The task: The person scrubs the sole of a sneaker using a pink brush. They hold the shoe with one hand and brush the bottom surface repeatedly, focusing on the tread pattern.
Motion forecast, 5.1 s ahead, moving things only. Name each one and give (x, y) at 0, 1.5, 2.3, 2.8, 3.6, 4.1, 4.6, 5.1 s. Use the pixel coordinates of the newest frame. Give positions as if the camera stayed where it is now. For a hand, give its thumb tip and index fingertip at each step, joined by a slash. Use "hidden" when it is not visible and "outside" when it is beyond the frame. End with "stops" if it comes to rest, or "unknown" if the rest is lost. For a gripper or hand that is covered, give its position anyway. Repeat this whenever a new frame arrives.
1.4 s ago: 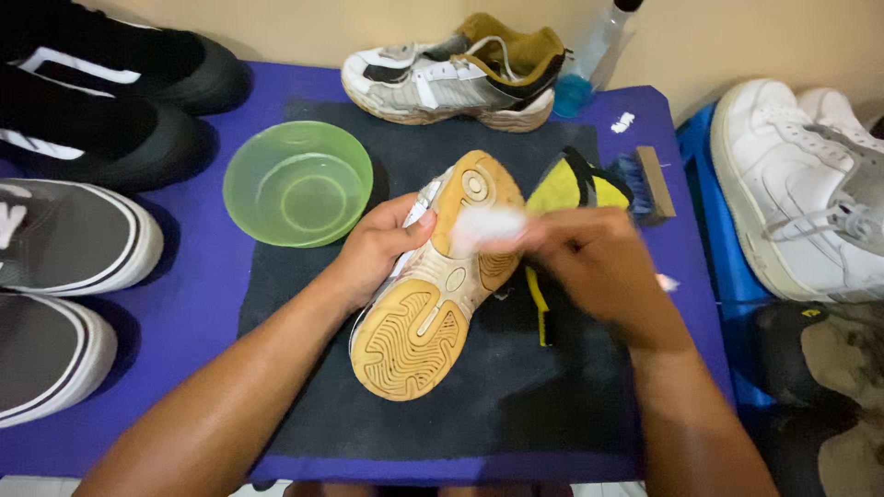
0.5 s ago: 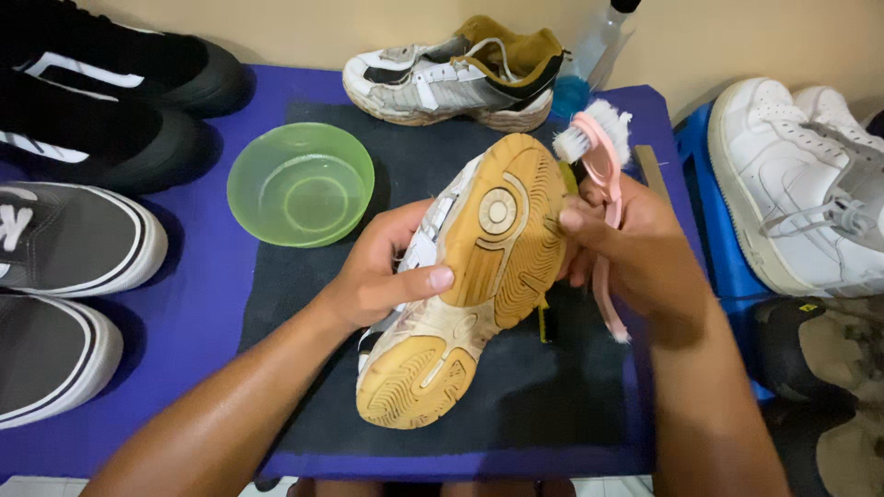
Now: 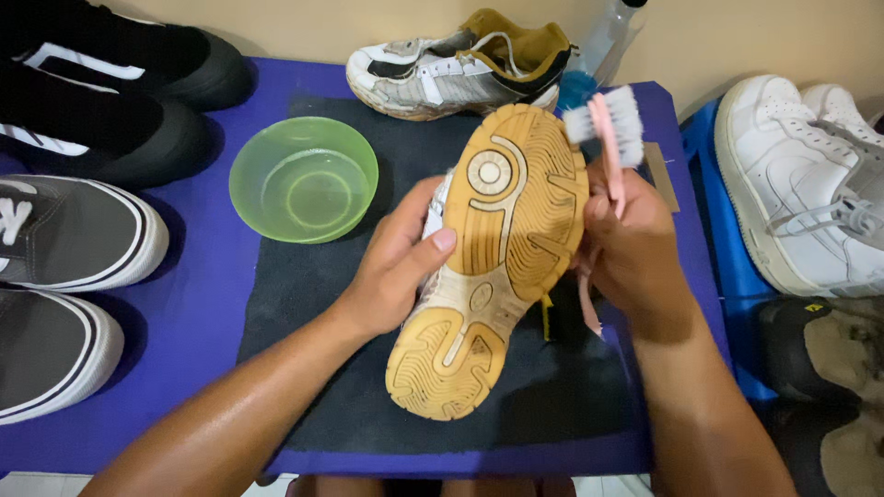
white sneaker with tan sole: (486, 265) (496, 271) (499, 280) (486, 299) (479, 306) stops
pink double-ended brush: (615, 204) (601, 204) (579, 203) (551, 214) (540, 222) stops
left hand: (447, 232)/(470, 186) (437, 266)/(461, 261) (490, 276)/(494, 266) (468, 262)/(465, 280) (455, 255)/(448, 280) (433, 237)/(439, 250) (442, 242)/(448, 266) (447, 261)/(453, 276)
right hand: (590, 198)/(581, 202) (581, 219)/(566, 133) (570, 199)/(558, 179) (542, 202)/(533, 194) (527, 206)/(531, 193) stops

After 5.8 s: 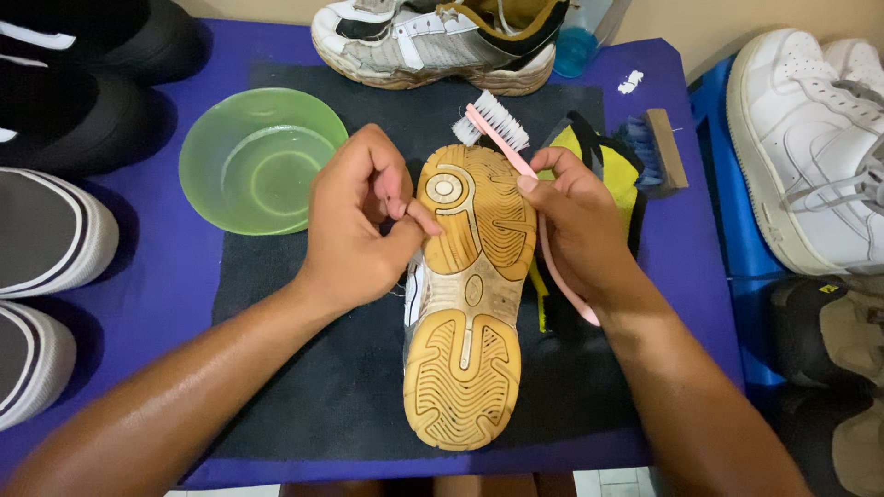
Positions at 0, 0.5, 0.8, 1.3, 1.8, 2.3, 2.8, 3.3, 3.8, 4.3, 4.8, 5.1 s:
white sneaker with tan sole: (470, 290) (471, 292) (471, 295) (494, 267) (448, 280) (442, 264) (437, 257) (411, 264) (417, 276) (431, 237) (431, 265) (425, 272)
pink double-ended brush: (537, 193) (542, 195) (553, 195) (594, 170) (644, 171) (731, 152) (644, 152) (611, 155) (625, 149) (638, 131) (676, 156) (673, 167)
left hand: (413, 213)/(391, 202) (405, 199)/(393, 177) (402, 187)/(374, 157) (479, 270)/(491, 228) (436, 270)/(449, 251) (417, 243)/(452, 217) (427, 230)/(449, 204) (428, 280)/(402, 240) (449, 271)/(389, 264) (396, 225)/(425, 171) (414, 247)/(438, 207) (419, 259)/(441, 196)
right hand: (522, 178)/(531, 163) (530, 178)/(530, 162) (539, 189)/(532, 161) (598, 157)/(580, 132) (680, 103)/(633, 155) (759, 107)/(743, 123) (635, 164)/(664, 120) (631, 143)/(620, 103) (644, 132)/(633, 98) (667, 121)/(653, 108) (696, 131)/(633, 131) (626, 161)/(639, 150)

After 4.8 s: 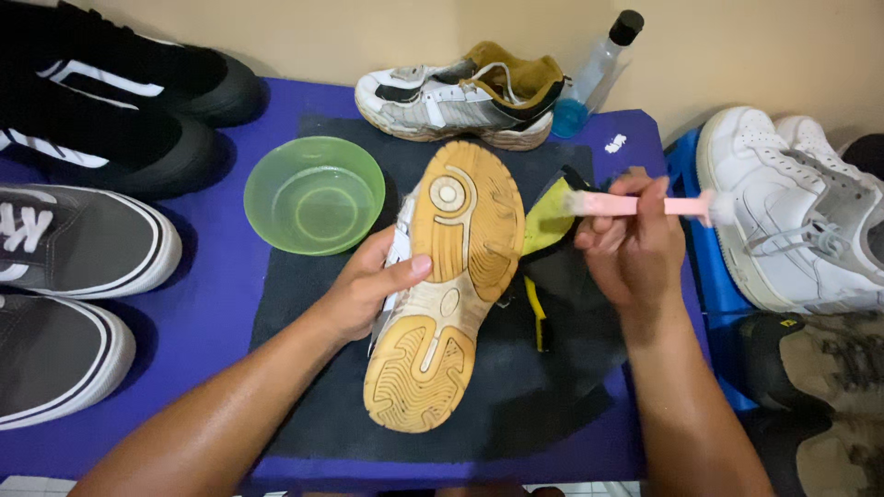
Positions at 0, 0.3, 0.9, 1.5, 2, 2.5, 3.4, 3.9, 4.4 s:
white sneaker with tan sole: (445, 287) (441, 291) (446, 310) (441, 335) stops
pink double-ended brush: (649, 206) (645, 214) (662, 205) (606, 204) (606, 200) (608, 202) (613, 201) (612, 169) (631, 213)
left hand: (432, 270)/(451, 239) (438, 279)/(455, 230) (437, 283)/(452, 219) (457, 298)/(479, 248) (460, 300)/(478, 257) (461, 303)/(478, 256) (456, 303)/(477, 255) (442, 298)/(466, 252) (454, 300)/(476, 254)
right hand: (664, 186)/(614, 184) (607, 207)/(618, 199) (626, 231)/(592, 228) (514, 256)/(516, 244) (491, 259)/(499, 255) (491, 260)/(498, 255) (490, 274)/(497, 267) (547, 219)/(547, 250) (512, 249)/(516, 239)

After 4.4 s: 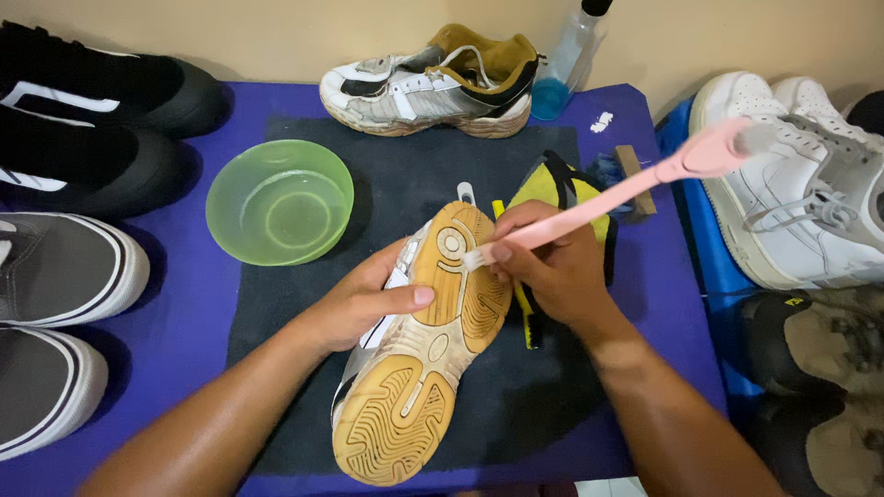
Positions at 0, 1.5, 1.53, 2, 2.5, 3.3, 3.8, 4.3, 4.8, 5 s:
pink double-ended brush: (615, 197) (595, 208) (594, 208) (597, 200) (596, 203) (608, 211) (614, 213) (600, 208) stops
right hand: (491, 244)/(496, 233) (468, 275)/(471, 256) (469, 274)/(470, 256) (471, 270)/(467, 252) (474, 272)/(470, 257) (468, 271)/(464, 257) stops

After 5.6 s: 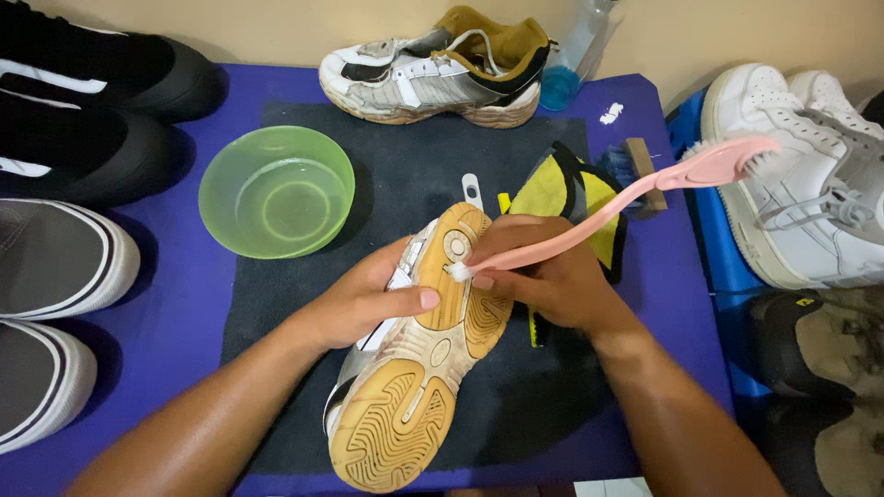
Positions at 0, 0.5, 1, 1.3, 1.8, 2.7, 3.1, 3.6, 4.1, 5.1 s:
pink double-ended brush: (612, 208) (612, 202) (607, 203) (608, 203) (605, 205) (603, 222) (615, 226) (617, 247) (649, 269) (651, 214)
left hand: (441, 307)/(466, 260) (443, 306)/(469, 261) (444, 306)/(467, 265) (441, 306)/(464, 263) (434, 296)/(461, 261) (433, 288)/(458, 254) (435, 284)/(459, 250) (434, 286)/(457, 253) (431, 288)/(453, 253) (428, 282)/(451, 238)
right hand: (469, 276)/(465, 262) (470, 274)/(466, 263) (482, 262)/(474, 253) (482, 260)/(476, 255) (482, 265)/(474, 253) (463, 308)/(456, 284) (461, 295)/(460, 280) (446, 330)/(458, 311) (446, 330)/(457, 321) (501, 257)/(498, 261)

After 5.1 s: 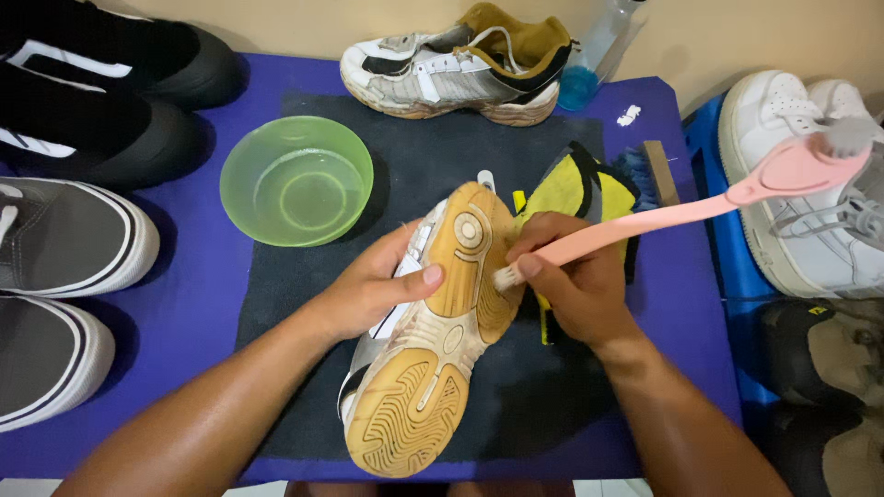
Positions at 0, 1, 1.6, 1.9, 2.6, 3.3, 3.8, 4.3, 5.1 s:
white sneaker with tan sole: (431, 329) (435, 311) (436, 311) (436, 310) (436, 310) (436, 309) (434, 309) (437, 310) (425, 326)
pink double-ended brush: (670, 217) (640, 213) (636, 206) (645, 207) (657, 230) (670, 232) (672, 243) (673, 232) (660, 151)
left hand: (443, 276)/(466, 234) (427, 264)/(449, 201) (434, 264)/(452, 210) (432, 262)/(453, 209) (440, 264)/(450, 220) (448, 269)/(450, 216) (449, 266)/(452, 221) (435, 247)/(449, 213) (416, 280)/(453, 229)
right hand: (517, 254)/(513, 258) (487, 296)/(483, 288) (484, 297)/(483, 293) (485, 302)/(484, 295) (486, 302)/(480, 297) (486, 296)/(482, 297) (483, 296)/(479, 296) (487, 289)/(488, 286) (552, 216)/(554, 239)

